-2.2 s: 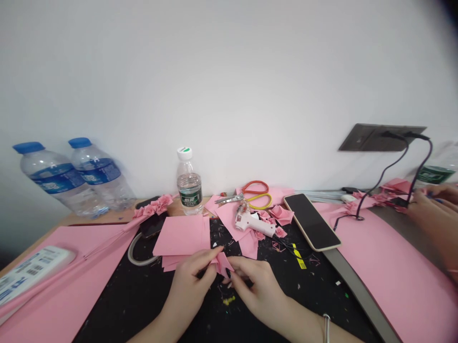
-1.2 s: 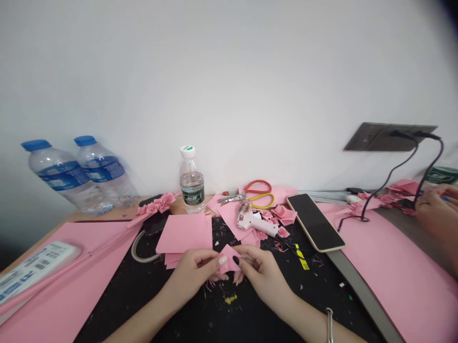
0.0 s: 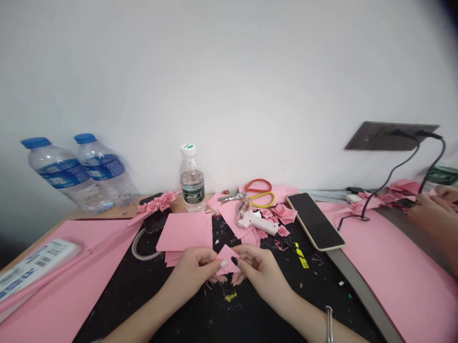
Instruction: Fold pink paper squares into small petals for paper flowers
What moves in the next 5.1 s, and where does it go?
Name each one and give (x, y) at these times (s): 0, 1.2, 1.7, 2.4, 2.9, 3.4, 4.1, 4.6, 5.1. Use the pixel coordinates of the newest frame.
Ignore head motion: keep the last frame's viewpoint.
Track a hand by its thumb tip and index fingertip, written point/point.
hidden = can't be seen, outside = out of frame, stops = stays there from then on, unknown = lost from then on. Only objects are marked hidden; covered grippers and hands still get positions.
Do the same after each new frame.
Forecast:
small folded pink paper: (228, 260) (228, 264) (228, 261) (228, 261) (227, 266) (226, 271) (227, 272) (226, 273) (225, 269)
left hand: (227, 262)/(220, 272) (230, 262)/(230, 280) (228, 260)/(234, 266) (231, 259)/(238, 254) (230, 259)/(233, 264) (235, 270)/(231, 272) (236, 273)/(231, 278) (238, 273)/(228, 279) (234, 266)/(231, 270)
right hand: (232, 258)/(226, 256) (231, 260)/(236, 268) (233, 260)/(234, 253) (238, 262)/(238, 269) (235, 261)/(243, 267) (236, 258)/(244, 266) (236, 261)/(242, 269) (232, 260)/(244, 266) (235, 258)/(240, 273)

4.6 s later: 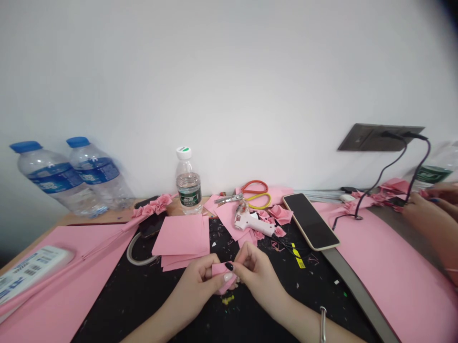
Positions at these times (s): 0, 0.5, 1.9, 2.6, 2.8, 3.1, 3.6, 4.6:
small folded pink paper: (223, 275) (222, 272) (224, 259) (223, 259) (223, 259) (224, 260) (224, 261) (226, 257)
left hand: (235, 275)/(225, 281) (231, 268)/(228, 272) (227, 258)/(220, 265) (230, 263)/(223, 269) (228, 262)/(223, 268) (228, 262)/(226, 266) (228, 261)/(226, 266) (228, 265)/(232, 271)
right hand: (229, 262)/(241, 268) (232, 260)/(237, 275) (233, 268)/(237, 278) (228, 272)/(233, 276) (234, 262)/(236, 266) (234, 261)/(243, 277) (230, 266)/(244, 278) (232, 257)/(243, 273)

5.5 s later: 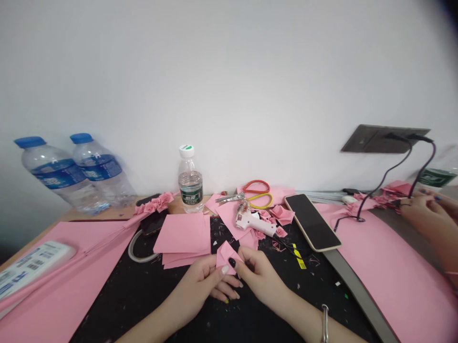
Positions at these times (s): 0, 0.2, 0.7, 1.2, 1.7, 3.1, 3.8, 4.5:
small folded pink paper: (227, 257) (227, 257) (225, 261) (222, 273) (228, 269) (227, 274) stops
left hand: (232, 264)/(236, 271) (232, 265)/(236, 271) (236, 275)/(232, 264) (234, 276)/(233, 278) (232, 271)/(234, 277) (235, 273)/(239, 284) (233, 272)/(238, 275) (228, 277)/(232, 280)
right hand: (232, 259)/(244, 272) (231, 260)/(244, 274) (232, 264)/(244, 280) (233, 266)/(243, 280) (240, 253)/(249, 269) (232, 266)/(233, 278) (241, 257)/(237, 247) (231, 268)/(239, 280)

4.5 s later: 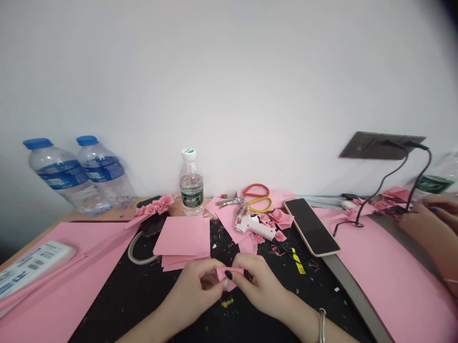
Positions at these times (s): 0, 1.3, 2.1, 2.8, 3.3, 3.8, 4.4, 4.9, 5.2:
small folded pink paper: (228, 276) (223, 265) (228, 267) (222, 270) stops
left hand: (227, 281)/(231, 284) (226, 269)/(227, 278) (226, 264)/(230, 258) (224, 257)/(227, 265) (226, 261)/(229, 269) (227, 262)/(231, 266) (231, 272)/(230, 267) stops
right hand: (230, 271)/(238, 284) (229, 279)/(230, 277) (233, 261)/(238, 278) (238, 263)/(226, 265) (230, 271)/(234, 275) (234, 272)/(236, 282) (233, 266)/(244, 282) (231, 267)/(243, 284) (232, 270)/(245, 284)

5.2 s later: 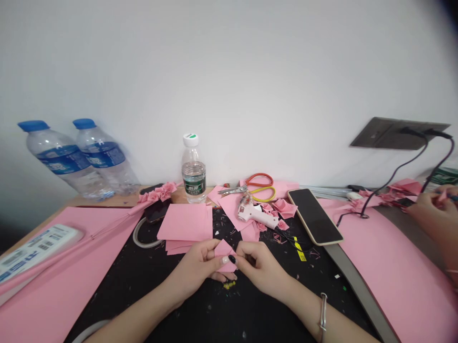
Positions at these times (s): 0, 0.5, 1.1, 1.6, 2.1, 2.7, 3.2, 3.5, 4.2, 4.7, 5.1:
small folded pink paper: (225, 255) (227, 254) (229, 255) (232, 251) (233, 251) (233, 253) (234, 255) (236, 255) (236, 251) (235, 253) (235, 257)
left hand: (232, 257)/(233, 255) (232, 258)/(232, 247) (229, 256)/(229, 257) (234, 256)/(232, 259) (234, 258)/(235, 260) (234, 260)/(237, 260) (235, 261)/(237, 261) (236, 260)/(238, 266) (230, 255)/(238, 257) (230, 248)/(233, 261) (230, 253)/(233, 265)
right hand: (234, 256)/(247, 269) (238, 249)/(242, 263) (240, 247)/(242, 256) (239, 250)/(235, 247) (239, 250)/(237, 246) (240, 249)/(238, 244) (239, 253)/(238, 255) (241, 251)/(243, 260) (237, 256)/(236, 261) (242, 251)/(241, 241) (233, 253)/(237, 260)

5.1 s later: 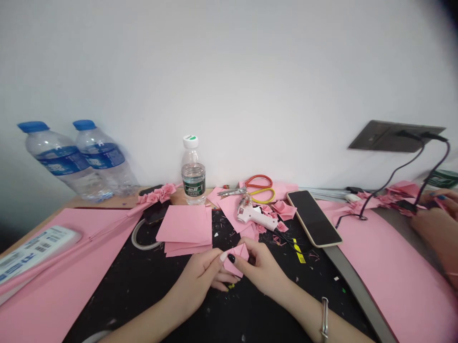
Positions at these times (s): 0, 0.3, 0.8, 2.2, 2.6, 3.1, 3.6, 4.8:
small folded pink paper: (234, 259) (234, 260) (232, 265) (228, 268) (224, 261) (225, 260) (224, 261) (227, 267)
left hand: (229, 255)/(233, 267) (228, 254)/(233, 265) (234, 264)/(229, 272) (230, 264)/(226, 273) (235, 267)/(234, 265) (232, 261)/(231, 268) (231, 269)/(234, 275) (238, 269)/(239, 277)
right hand: (232, 255)/(236, 262) (232, 255)/(234, 262) (234, 255)/(240, 268) (235, 254)/(244, 273) (234, 254)/(241, 269) (239, 253)/(237, 249) (233, 263)/(231, 263) (241, 262)/(227, 268)

